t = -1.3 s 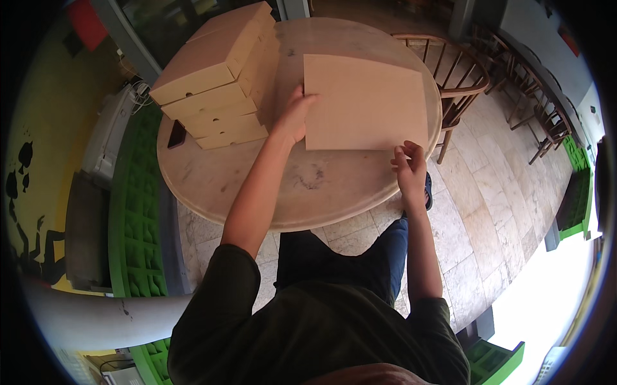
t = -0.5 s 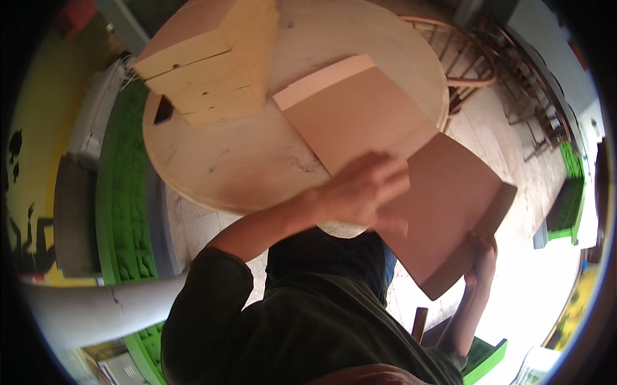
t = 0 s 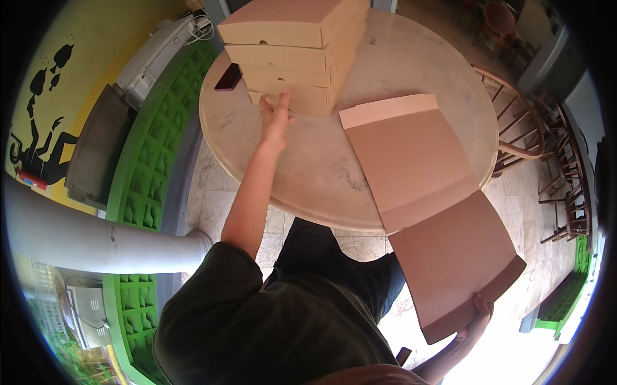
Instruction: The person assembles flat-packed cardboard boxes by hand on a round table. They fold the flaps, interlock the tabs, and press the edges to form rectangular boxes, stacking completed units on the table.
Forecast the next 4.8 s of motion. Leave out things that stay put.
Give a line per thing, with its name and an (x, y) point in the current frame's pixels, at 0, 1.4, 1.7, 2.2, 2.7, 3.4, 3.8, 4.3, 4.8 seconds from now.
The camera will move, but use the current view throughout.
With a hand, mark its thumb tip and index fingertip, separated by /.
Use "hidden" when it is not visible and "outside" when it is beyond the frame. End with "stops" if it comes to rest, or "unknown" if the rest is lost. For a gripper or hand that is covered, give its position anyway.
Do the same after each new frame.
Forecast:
flat brown cardboard box blank: (429, 207) (383, 171) (368, 158) (367, 160) (367, 157) (381, 154) (375, 153) (366, 153) (368, 150)
stack of assembled cardboard boxes: (291, 53) (304, 40) stops
left hand: (287, 90)/(263, 97) (280, 145)/(275, 125) (255, 147)/(250, 133) (256, 146)/(244, 124) (256, 141)/(245, 119) (345, 155)/(341, 120) (438, 216)/(444, 198) (436, 219)/(445, 199) (439, 214)/(445, 193)
right hand: (479, 294)/(482, 286) (473, 194)/(473, 180) (456, 166)/(468, 154) (462, 171)/(466, 167) (463, 166)/(465, 164) (477, 216)/(477, 188) (468, 207)/(464, 197) (458, 191)/(458, 176) (468, 194)/(466, 181)

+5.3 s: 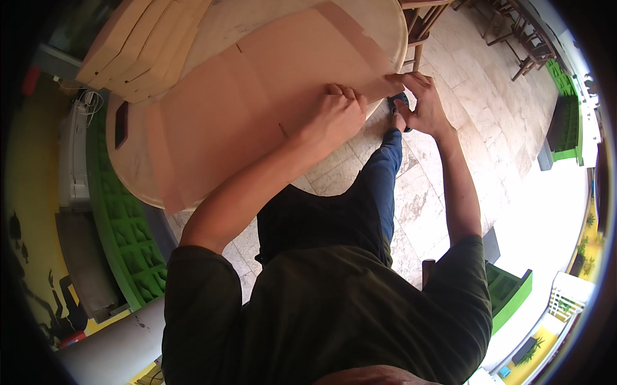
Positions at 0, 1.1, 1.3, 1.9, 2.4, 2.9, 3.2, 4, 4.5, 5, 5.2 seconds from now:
flat brown cardboard box blank: (262, 94) (259, 91) (256, 88) (258, 101) (251, 97) (249, 97) (250, 95) (248, 92) (252, 93) (251, 99) (249, 103)
left hand: (346, 107)/(346, 91) (298, 112)/(289, 111) (295, 100)/(282, 92) (314, 115)/(308, 95) (313, 121)/(297, 96) (283, 149)/(265, 125) (276, 150)/(267, 122) (263, 126)/(247, 113) (258, 141)/(264, 127) (273, 153)/(264, 127) (277, 147)/(265, 125)
right hand: (400, 100)/(394, 88) (368, 80)/(372, 71) (364, 74)/(371, 63) (354, 71)/(345, 42) (293, 73)/(295, 64) (316, 97)/(310, 91) (315, 96)/(310, 92) (332, 128)/(321, 119) (330, 127)/(318, 117) (324, 131)/(310, 118) (292, 130)/(279, 119)

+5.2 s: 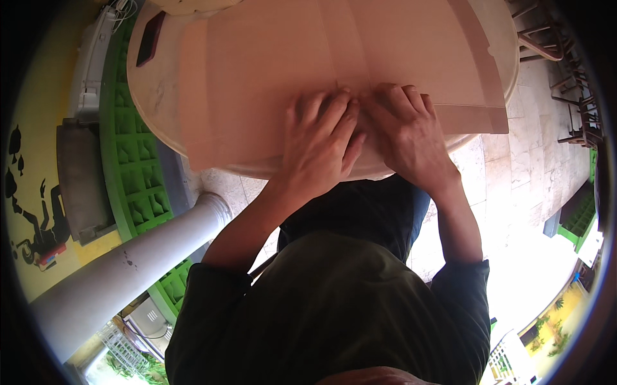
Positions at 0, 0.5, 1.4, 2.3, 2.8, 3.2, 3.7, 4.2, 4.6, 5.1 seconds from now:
flat brown cardboard box blank: (342, 65) (342, 52) (377, 52) (360, 47) (379, 48) (371, 44) (371, 42) (368, 52) (382, 46) (384, 51)
left hand: (360, 134)/(355, 103) (360, 143)/(356, 96) (287, 147)/(279, 136) (267, 125)/(257, 95) (314, 149)/(308, 112) (325, 149)/(307, 113) (253, 166)/(247, 140) (237, 134)/(232, 133) (234, 131)/(231, 136) (234, 137)/(235, 123)
right hand: (385, 124)/(377, 104) (369, 94)/(353, 78) (394, 110)/(382, 101) (380, 89)/(399, 55) (373, 90)/(394, 62) (268, 57)/(276, 44) (278, 112)/(285, 96) (307, 146)/(302, 146) (309, 156)/(302, 152) (304, 165)/(285, 150)

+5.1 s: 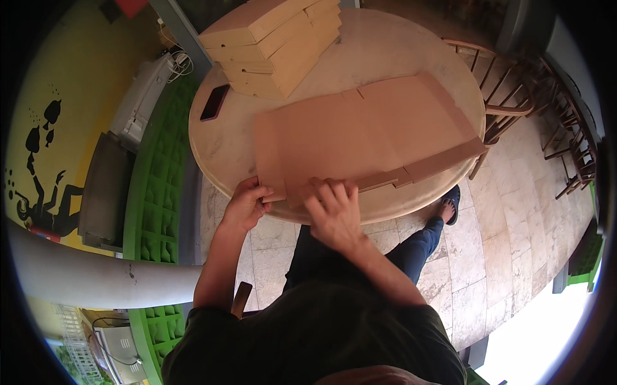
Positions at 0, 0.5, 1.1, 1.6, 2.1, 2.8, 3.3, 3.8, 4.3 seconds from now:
flat brown cardboard box blank: (371, 138) (355, 150) (443, 76) (369, 173) (331, 164) (331, 167) (324, 161) stops
left hand: (269, 188)/(271, 179) (314, 183)/(331, 179) (343, 146)/(333, 110) (346, 219)/(356, 208) (324, 195)/(332, 188) (413, 223)/(420, 198) (413, 223)/(419, 198) (413, 219)/(420, 196) (381, 207)/(384, 199)
right hand: (315, 211)/(305, 195) (358, 173)/(363, 167) (577, 166)/(585, 148) (482, 135)/(480, 116) (447, 208)/(443, 193) (441, 194)/(441, 187) (436, 184)/(448, 168) (439, 186)/(433, 171) (442, 202)/(436, 190)

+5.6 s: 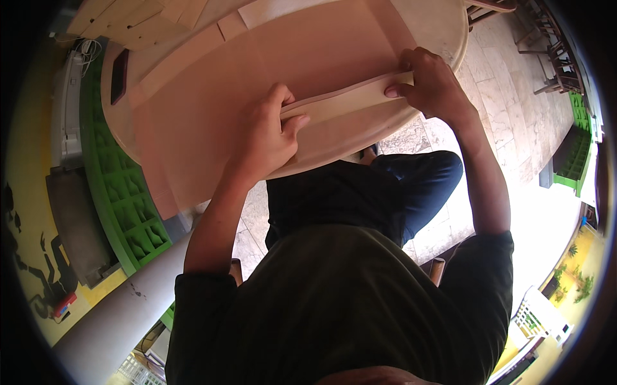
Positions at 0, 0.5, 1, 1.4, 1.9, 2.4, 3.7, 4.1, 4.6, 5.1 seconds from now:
flat brown cardboard box blank: (258, 82) (254, 87) (255, 84) (254, 82) (250, 84) (251, 93) (255, 88) (258, 80) (258, 85) (306, 58)
left hand: (303, 113)/(289, 105) (355, 150)/(349, 104) (359, 142)/(345, 106) (356, 151)/(345, 113) (312, 161)/(294, 125) (297, 164)/(277, 125) (274, 129)/(270, 122) (279, 146)/(278, 128) (268, 168)/(242, 134) (282, 150)/(266, 129)
right hand: (391, 89)/(400, 68) (391, 91)/(393, 56) (359, 62)/(361, 35) (320, 62)/(319, 46) (287, 78)/(286, 67) (256, 86)/(266, 74) (286, 121)/(311, 102) (286, 125)/(306, 108) (285, 129)/(266, 108) (365, 100)/(353, 92)

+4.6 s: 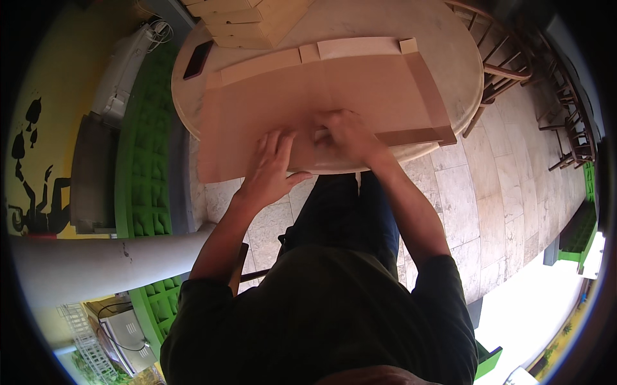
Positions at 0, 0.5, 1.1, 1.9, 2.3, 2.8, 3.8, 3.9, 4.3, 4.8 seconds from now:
flat brown cardboard box blank: (316, 101) (356, 91) (355, 81) (346, 78) (344, 78) (342, 79) (345, 88) (344, 88) (343, 83) (342, 83)
left hand: (305, 168)/(295, 132) (320, 157)/(311, 138) (285, 163)/(277, 164) (298, 161)/(303, 142) (303, 155)/(302, 140) (279, 135)/(275, 125) (280, 140)/(282, 145) stops
right hand: (326, 142)/(316, 122) (392, 133)/(384, 125) (357, 133)/(360, 125) (358, 127)/(352, 83) (358, 125)/(350, 82) (332, 134)/(323, 117) (332, 138)/(324, 125) (332, 138)/(324, 124) (330, 132)/(324, 119) (331, 131)/(324, 118)

